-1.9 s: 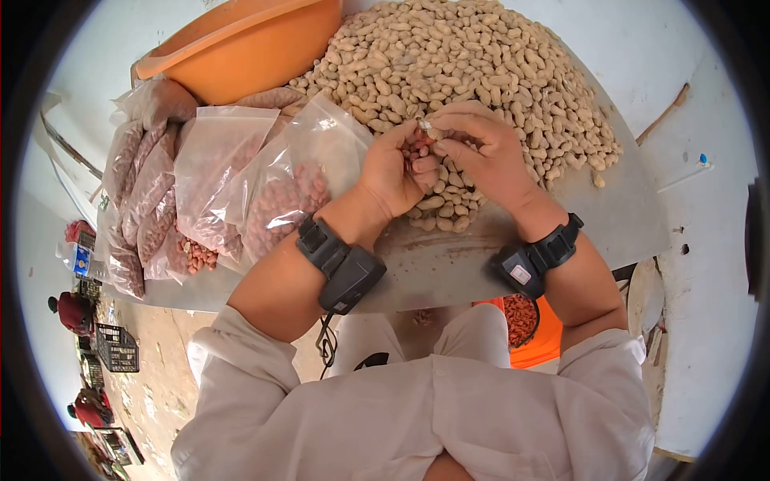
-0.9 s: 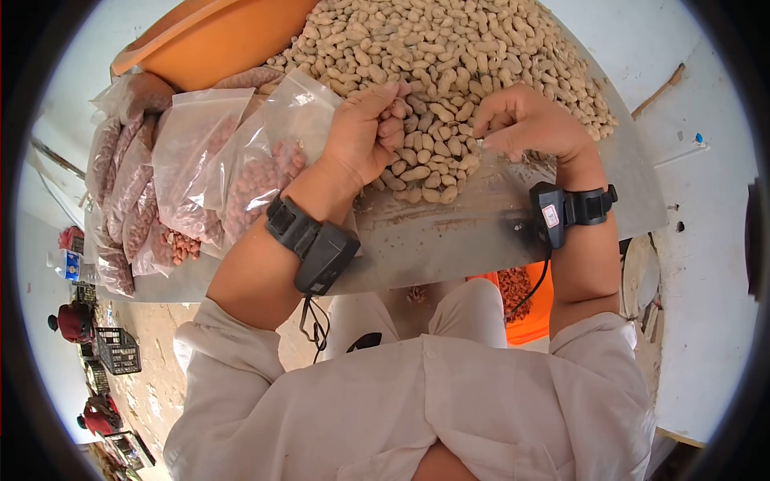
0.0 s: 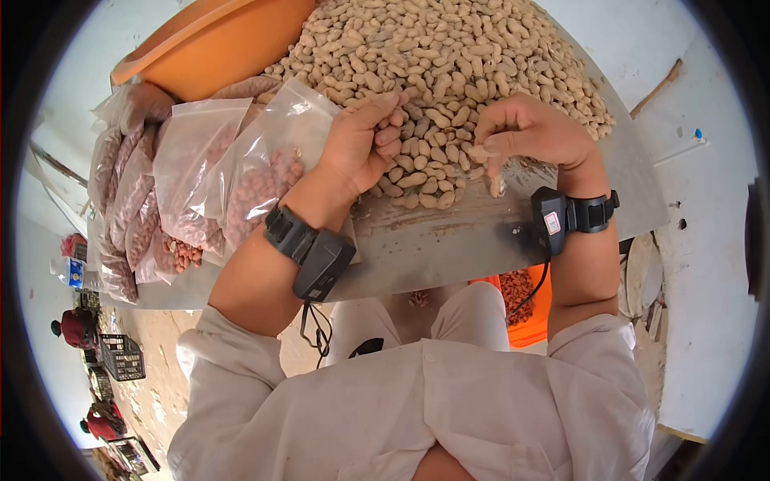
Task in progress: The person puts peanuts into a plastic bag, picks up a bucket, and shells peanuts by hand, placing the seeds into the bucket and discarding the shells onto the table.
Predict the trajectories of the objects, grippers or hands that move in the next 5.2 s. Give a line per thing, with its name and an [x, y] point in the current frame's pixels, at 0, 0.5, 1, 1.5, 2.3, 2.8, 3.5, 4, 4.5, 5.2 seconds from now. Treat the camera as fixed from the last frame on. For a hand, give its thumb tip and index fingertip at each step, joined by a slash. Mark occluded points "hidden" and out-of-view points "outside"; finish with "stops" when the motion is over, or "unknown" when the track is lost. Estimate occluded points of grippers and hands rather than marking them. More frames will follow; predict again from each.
handful of red peanut seeds: [384, 124] [400, 112] [395, 114] [394, 111] [395, 124] [371, 114] hidden hidden [358, 124] hidden
peanut pod: [473, 152] [434, 100] [423, 104] [422, 101] [409, 102] [496, 141] hidden hidden hidden hidden
bunch of empty peanut shells: [497, 186] [497, 186] [497, 186] [497, 186] [497, 186] [497, 186] [477, 187] [597, 280] hidden hidden
left hand: [390, 95]/[404, 100] [425, 114]/[430, 101] [420, 110]/[425, 96] [414, 109]/[423, 103] [389, 97]/[400, 111] [366, 82]/[379, 89] [359, 82]/[374, 92] [363, 84]/[376, 92] [354, 83]/[367, 92] [350, 83]/[363, 87]
right hand: [488, 148]/[489, 155] [448, 104]/[440, 98] [436, 117]/[431, 116] [429, 113]/[425, 117] [423, 110]/[419, 97] [507, 152]/[501, 142] [483, 191]/[479, 174] [591, 278]/[594, 274] [623, 266]/[612, 266] [414, 175]/[413, 167]

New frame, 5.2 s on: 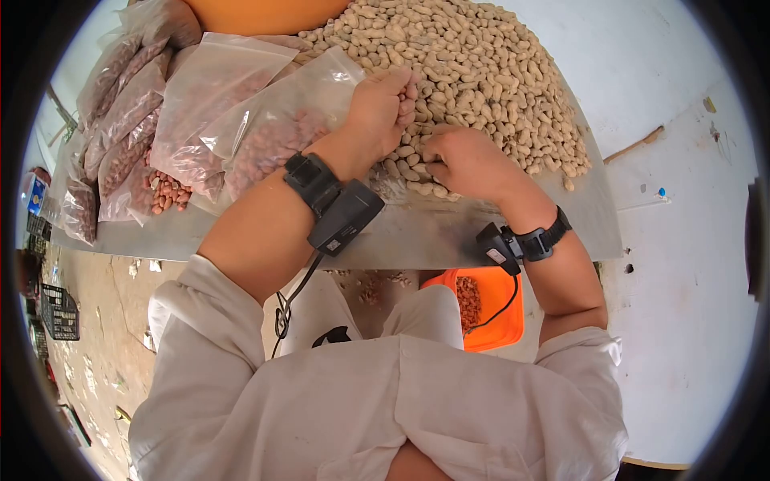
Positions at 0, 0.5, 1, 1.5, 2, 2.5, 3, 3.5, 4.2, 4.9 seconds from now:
handful of red peanut seeds: hidden hidden [428, 99] [429, 99] [430, 100] [425, 106] [421, 111] [407, 101] [405, 96] [427, 102]
peanut pod: hidden [453, 94] [451, 101] [459, 89] [462, 93] [451, 88] [442, 93] [492, 111] hidden hidden
peanut pod: hidden hidden hidden hidden hidden hidden hidden hidden [433, 141] [461, 95]
left hand: [408, 69]/[418, 78] [452, 96]/[455, 91] [449, 100]/[452, 99] [450, 94]/[456, 94] [450, 100]/[455, 98] [440, 88]/[451, 91] [421, 86]/[433, 93] [414, 74]/[424, 79] [408, 67]/[419, 75] [459, 102]/[461, 94]
right hand: [436, 166]/[436, 159] [469, 94]/[456, 95] [457, 108]/[448, 106] [464, 97]/[451, 104] [465, 97]/[456, 102] [464, 98]/[453, 96] [457, 107]/[453, 94] [510, 83]/[495, 85] [443, 157]/[438, 146] [475, 99]/[468, 93]

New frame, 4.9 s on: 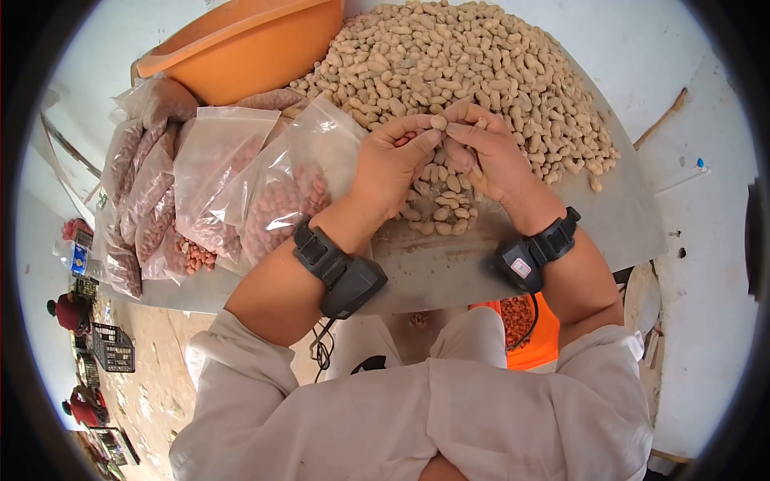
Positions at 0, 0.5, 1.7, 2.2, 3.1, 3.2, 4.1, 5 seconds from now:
handful of red peanut seeds: [404, 139] [408, 142] [418, 149] [418, 160] [427, 163] [426, 163] [397, 148] [394, 141]
peanut pod: [438, 123] [438, 129] [436, 130] [435, 131] [459, 135] [460, 136] [611, 298] hidden
left hand: [437, 132]/[440, 121] [440, 133]/[446, 122] [443, 148]/[441, 144] [424, 125]/[436, 134] [435, 135]/[439, 148] [435, 135]/[441, 147] [391, 112]/[422, 118] [390, 107]/[397, 122]
right hand: [452, 124]/[445, 119] [454, 126]/[446, 115] [446, 127]/[427, 129] [441, 139]/[428, 126] [455, 150]/[454, 139] [455, 148]/[455, 137] [610, 311]/[604, 306] [521, 122]/[517, 111]

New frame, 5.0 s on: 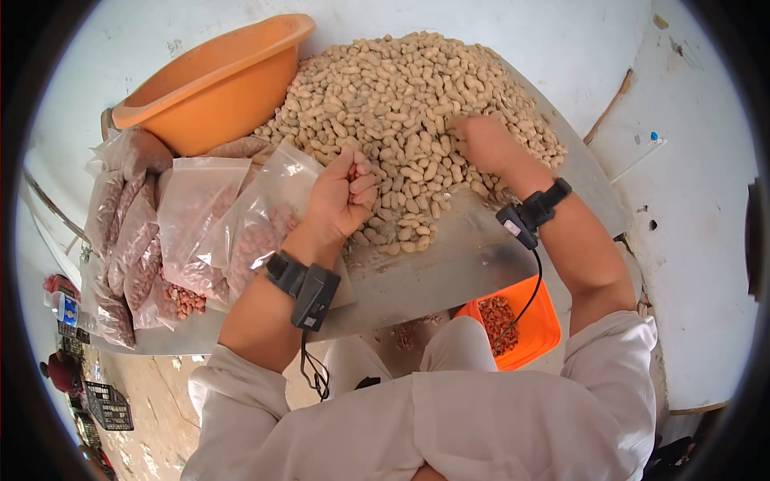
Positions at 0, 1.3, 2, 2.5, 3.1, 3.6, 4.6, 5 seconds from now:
handful of red peanut seeds: [354, 176] [352, 170] hidden hidden [363, 180] [337, 175] [361, 169] [354, 167]
peanut pod: [456, 125] [376, 154] [378, 151] [381, 149] [372, 156] [436, 137] hidden hidden
left hand: [347, 145]/[355, 158] [375, 155]/[380, 148] [377, 151]/[386, 151] [365, 148]/[378, 146] [353, 154]/[368, 161] [327, 148]/[351, 140] [382, 160]/[384, 145] [376, 156]/[379, 149]
right hand: [465, 140]/[460, 131] [383, 161]/[376, 163] [386, 155]/[381, 171] [393, 143]/[385, 149] [390, 161]/[381, 150] [434, 118]/[427, 117] [399, 144]/[389, 150] [385, 160]/[378, 161]

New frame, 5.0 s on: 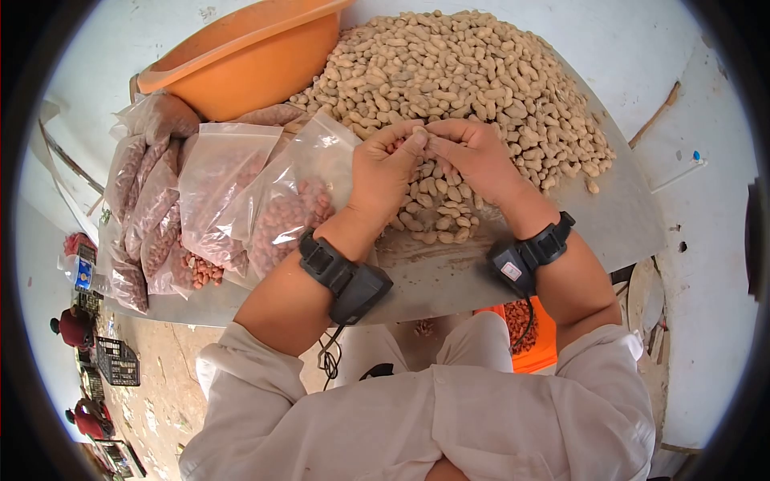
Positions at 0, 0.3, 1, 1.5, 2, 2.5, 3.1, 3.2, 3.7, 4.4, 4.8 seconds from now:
handful of red peanut seeds: [396, 146] [403, 145] [405, 156] [407, 163] [403, 159] hidden hidden hidden [411, 150] [398, 144] [402, 151]
peanut pod: [421, 132] [427, 136] [429, 130] [422, 132] [485, 109] hidden hidden hidden hidden hidden hidden
peanut pod: hidden hidden hidden hidden hidden hidden [458, 130] [444, 132] [439, 139] [432, 138] [428, 127]
left hand: [422, 135]/[425, 128] [428, 138]/[429, 136] [414, 128]/[421, 122] [397, 128]/[417, 140] [402, 127]/[414, 133] [419, 132]/[428, 133] [419, 134]/[426, 131] [422, 135]/[427, 130] [437, 146]/[443, 134] [428, 134]/[430, 132] [417, 127]/[427, 128]
right hand: [431, 141]/[423, 142] [430, 142]/[429, 135] [444, 128]/[434, 128] [440, 133]/[436, 123] [495, 99]/[483, 98] [469, 132]/[464, 124] [462, 134]/[464, 129] [454, 137]/[454, 133] [450, 140]/[440, 145] [432, 145]/[432, 140] [437, 130]/[427, 139]

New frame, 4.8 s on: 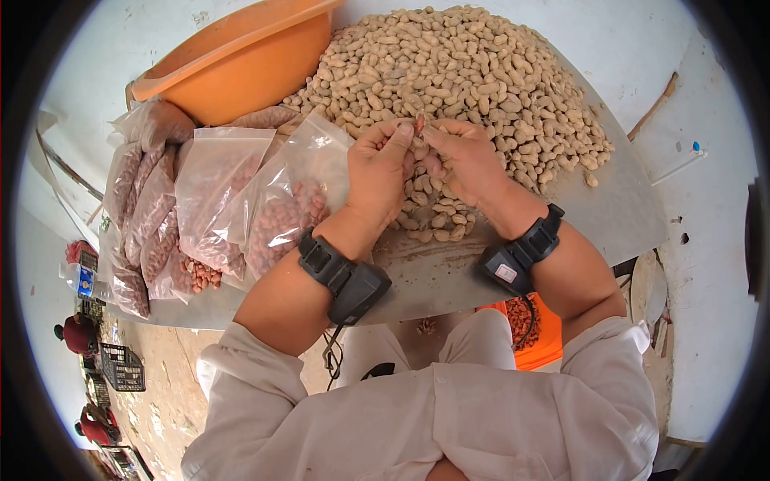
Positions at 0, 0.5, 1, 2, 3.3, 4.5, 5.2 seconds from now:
handful of red peanut seeds: [394, 150] [398, 157] [403, 165] [391, 172] [383, 165] [395, 147] [393, 145]
peanut pod: [419, 124] [413, 126] [412, 131] [554, 153] hidden hidden hidden
peanut pod: hidden hidden hidden hidden [471, 157] [424, 138] [424, 130]
left hand: [408, 125]/[419, 126] [398, 123]/[413, 133] [394, 128]/[407, 142] [397, 127]/[408, 132] [390, 123]/[397, 125] [425, 138]/[429, 132] [418, 131]/[423, 131]
right hand: [428, 127]/[418, 136] [427, 125]/[414, 129] [421, 137]/[414, 132] [574, 130]/[556, 127] [482, 161]/[470, 149] [430, 148]/[425, 147] [434, 133]/[425, 146]

